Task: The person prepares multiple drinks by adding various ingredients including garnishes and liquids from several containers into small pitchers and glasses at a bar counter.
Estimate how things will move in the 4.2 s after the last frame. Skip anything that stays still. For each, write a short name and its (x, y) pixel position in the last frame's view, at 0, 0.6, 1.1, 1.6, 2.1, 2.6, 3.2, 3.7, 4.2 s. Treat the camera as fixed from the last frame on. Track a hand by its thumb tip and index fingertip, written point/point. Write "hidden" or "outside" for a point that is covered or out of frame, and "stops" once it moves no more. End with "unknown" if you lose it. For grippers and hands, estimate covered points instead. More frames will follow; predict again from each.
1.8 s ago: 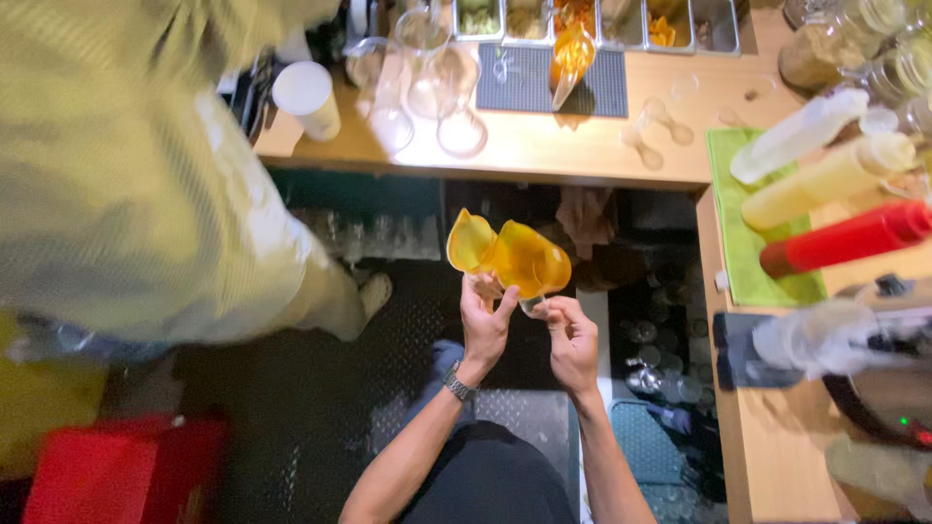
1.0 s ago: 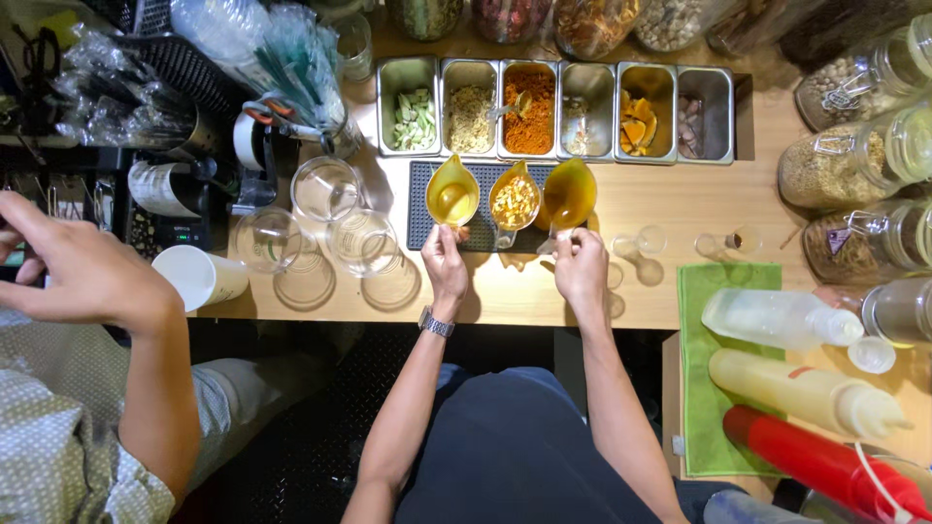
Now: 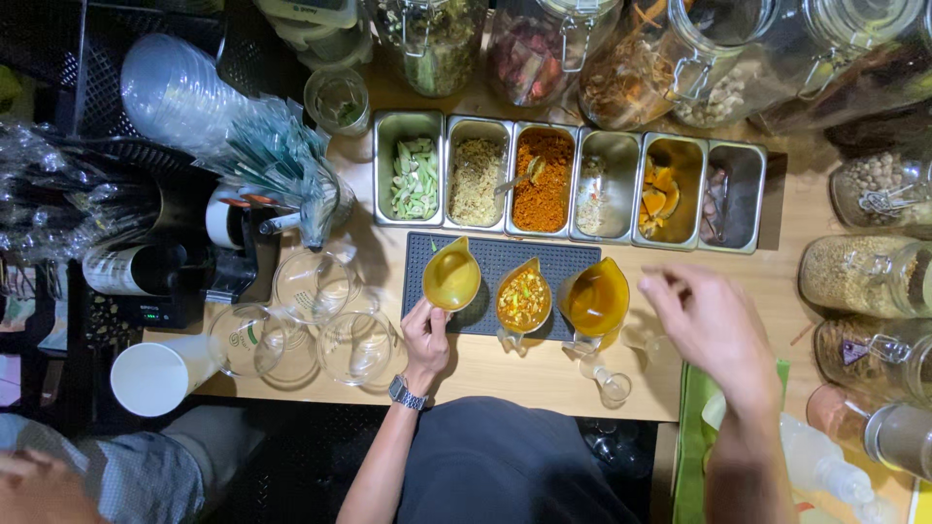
small yellow measuring pitcher: (451, 278) (449, 276) (448, 276) (447, 277) (450, 274) (447, 268) (480, 211) (473, 226) (457, 246)
metal measuring spoon: (523, 176) (530, 207) (511, 124) (458, 153) (457, 177) (457, 211) (504, 206) (546, 143) (530, 198)
left hand: (440, 303)/(449, 308) (437, 302)/(445, 310) (437, 304)/(446, 304) (437, 304)/(445, 304) (438, 302)/(445, 301) (437, 297)/(444, 294) (464, 240)/(473, 256) (448, 250)/(450, 266) (432, 267)/(437, 283)
right hand: (644, 281)/(651, 273) (544, 209)/(512, 198) (514, 132)/(508, 124) (454, 151)/(452, 165) (453, 170)/(447, 176) (452, 201)/(448, 203) (555, 187)/(540, 191) (591, 147)/(579, 155) (534, 178)/(528, 180)

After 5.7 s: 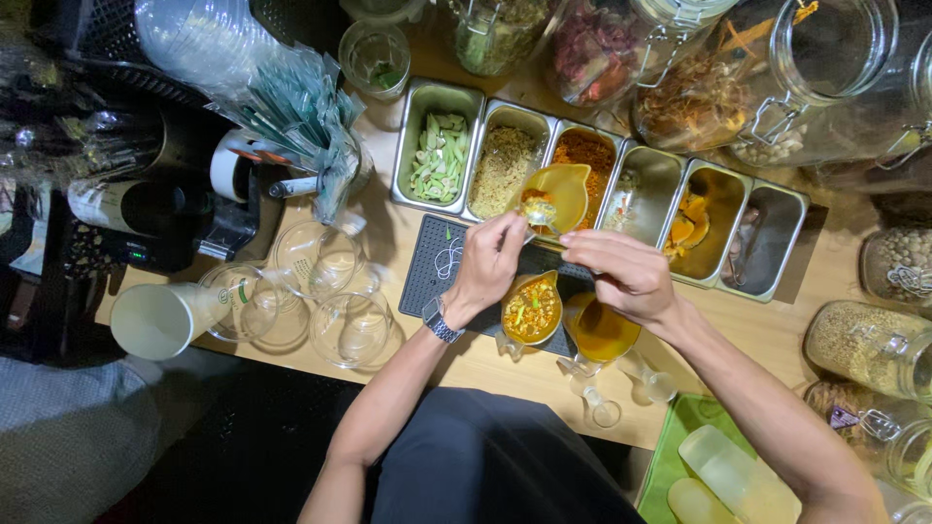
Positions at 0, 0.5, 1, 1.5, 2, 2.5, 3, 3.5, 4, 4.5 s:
small yellow measuring pitcher: (553, 201) (477, 274) (478, 273) (477, 262) (515, 207) (486, 229) (496, 217) (495, 208) (495, 208) (525, 198)
metal measuring spoon: (555, 224) (491, 153) (492, 146) (520, 149) (523, 227) (587, 156) (623, 161) (612, 173) (590, 162) (628, 170)
left hand: (521, 222)/(521, 236) (445, 290)/(445, 305) (451, 293)/(444, 308) (449, 281)/(446, 298) (486, 228)/(484, 251) (456, 250)/(459, 266) (470, 235)/(465, 256) (472, 230)/(469, 249) (472, 231)/(471, 246) (499, 219)/(498, 234)
right hand: (601, 270)/(571, 252) (492, 149)/(485, 146) (491, 137)/(483, 140) (533, 124)/(527, 126) (578, 247)/(554, 246) (599, 150)/(592, 144) (657, 139)/(648, 142) (633, 152)/(625, 154) (611, 143)/(602, 143) (679, 164)/(666, 160)

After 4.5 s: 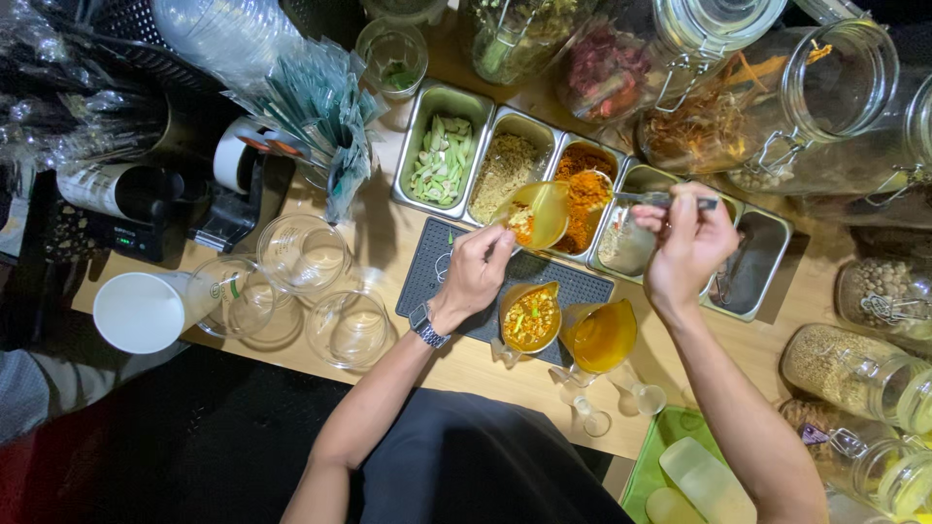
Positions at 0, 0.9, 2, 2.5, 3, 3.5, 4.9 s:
small yellow measuring pitcher: (536, 217) (480, 269) (477, 281) (463, 264) (469, 273) (467, 261) (488, 254)
metal measuring spoon: (636, 198) (584, 181) hidden hidden hidden (579, 220) (579, 220)
left hand: (510, 235)/(507, 249) (447, 283)/(441, 300) (445, 297)/(438, 312) (435, 281)/(436, 300) (438, 293)/(439, 306) (437, 279)/(435, 301) (459, 266)/(453, 289)
right hand: (686, 197)/(673, 192) (598, 220)/(581, 198) (438, 164)/(431, 161) (460, 247)/(451, 232) (460, 160)/(453, 154) (457, 163)/(449, 149) (782, 281)/(791, 278)

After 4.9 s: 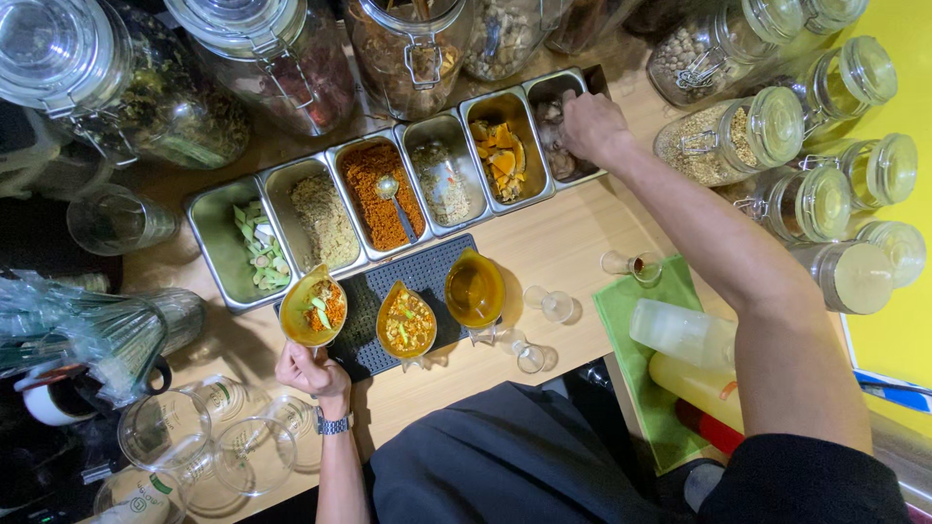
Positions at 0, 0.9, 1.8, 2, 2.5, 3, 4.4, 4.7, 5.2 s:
small yellow measuring pitcher: (313, 310) (318, 307) (376, 304) (378, 304) (335, 325) (306, 328) (374, 307) (347, 327) (326, 348)
small metal tongs: hidden (576, 117) (400, 274) (399, 285) (589, 102) (565, 127) (419, 271) (482, 124) (552, 131)
left hand: (290, 343)/(312, 359) (288, 343)/(309, 362) (303, 360)/(318, 380) (300, 359)/(319, 379) (280, 365)/(297, 390) (258, 365)/(286, 386) (298, 364)/(316, 384) (284, 390)/(302, 405) (309, 397)/(322, 403)
right hand: (572, 119)/(578, 110) (578, 130)/(580, 117) (415, 305)/(370, 275) (409, 300)/(367, 285) (572, 110)/(605, 105) (573, 124)/(580, 124) (395, 302)/(383, 275) (474, 127)/(470, 134) (549, 138)/(570, 145)

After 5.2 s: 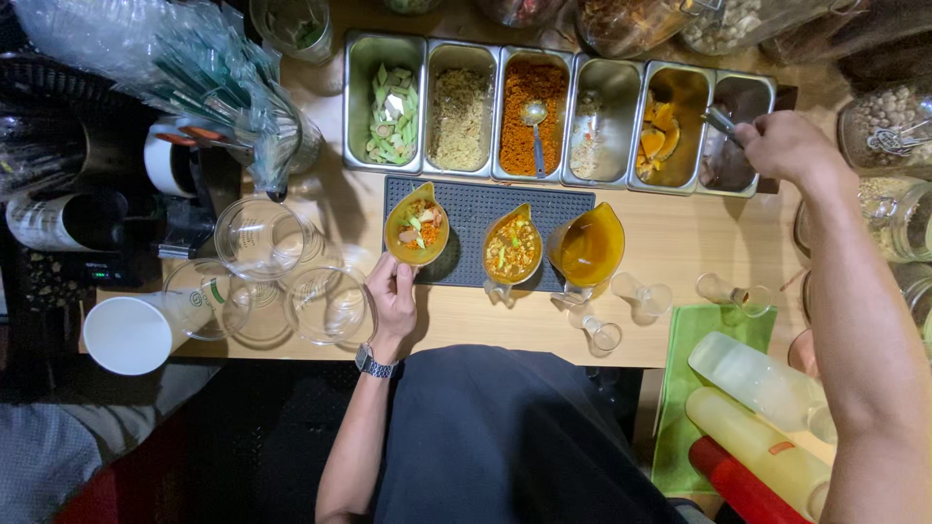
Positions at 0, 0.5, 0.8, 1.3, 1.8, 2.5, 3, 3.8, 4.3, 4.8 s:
large amber measuring pitcher: (588, 247) (588, 247) (588, 247) (594, 237) (511, 165) (445, 226) (479, 222) (514, 275) (493, 253) (493, 237)
small pitcher of mixed chopped spices: (513, 247) (513, 247) (513, 247) (513, 247) (513, 247) (505, 243) (651, 208) (723, 214) (661, 194) (661, 194)
metal measuring spoon: (536, 131) (536, 131) (536, 131) (536, 131) (536, 131) (536, 131) (536, 131) (536, 131) (526, 126) (512, 89)
small metal tongs: (725, 127) (715, 165) (716, 170) (729, 164) stops
left hand: (406, 261)/(409, 273) (420, 280)/(390, 251) (436, 309)/(393, 283) (514, 338)/(504, 335) (512, 257)/(489, 242) (454, 311)/(442, 299) (477, 305)/(466, 298) (482, 310)/(482, 319) (466, 284)/(458, 295) (465, 269)/(461, 280)
right hand: (738, 129)/(750, 147) (708, 172)/(744, 163) (730, 174)/(752, 161) (600, 206)/(606, 192) (567, 95)/(546, 114) (477, 273)/(521, 189) (611, 234)/(680, 167) (675, 222)/(754, 178) (535, 190)/(525, 165) (517, 76)/(510, 65)

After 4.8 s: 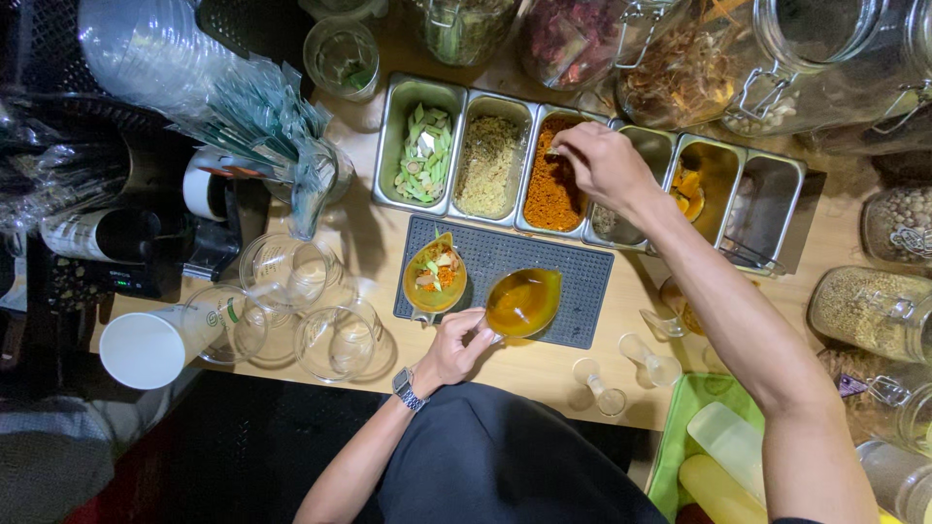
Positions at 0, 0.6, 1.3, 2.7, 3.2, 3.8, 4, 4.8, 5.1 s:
large amber measuring pitcher: (523, 303) (523, 294) (530, 281) (555, 287) (552, 279) (557, 264) (572, 224) (554, 293) (550, 293)
metal measuring spoon: (555, 156) (573, 186) (617, 168) (587, 147) (576, 160) (648, 166) (649, 212) (511, 157) (511, 145)
left hand: (491, 331)/(485, 340) (496, 323)/(496, 333) (513, 314)/(516, 319) (523, 312)/(516, 330) (523, 308)/(519, 324) (533, 294)/(531, 309) (550, 258)/(549, 275) (522, 316)/(505, 326) (517, 315)/(500, 325)
right hand: (566, 153)/(560, 142) (587, 172)/(575, 174) (656, 149)/(643, 153) (612, 127)/(598, 126) (597, 142)/(585, 141) (701, 158)/(688, 154) (704, 237)/(681, 227) (490, 126)/(484, 127) (494, 116)/(488, 120)

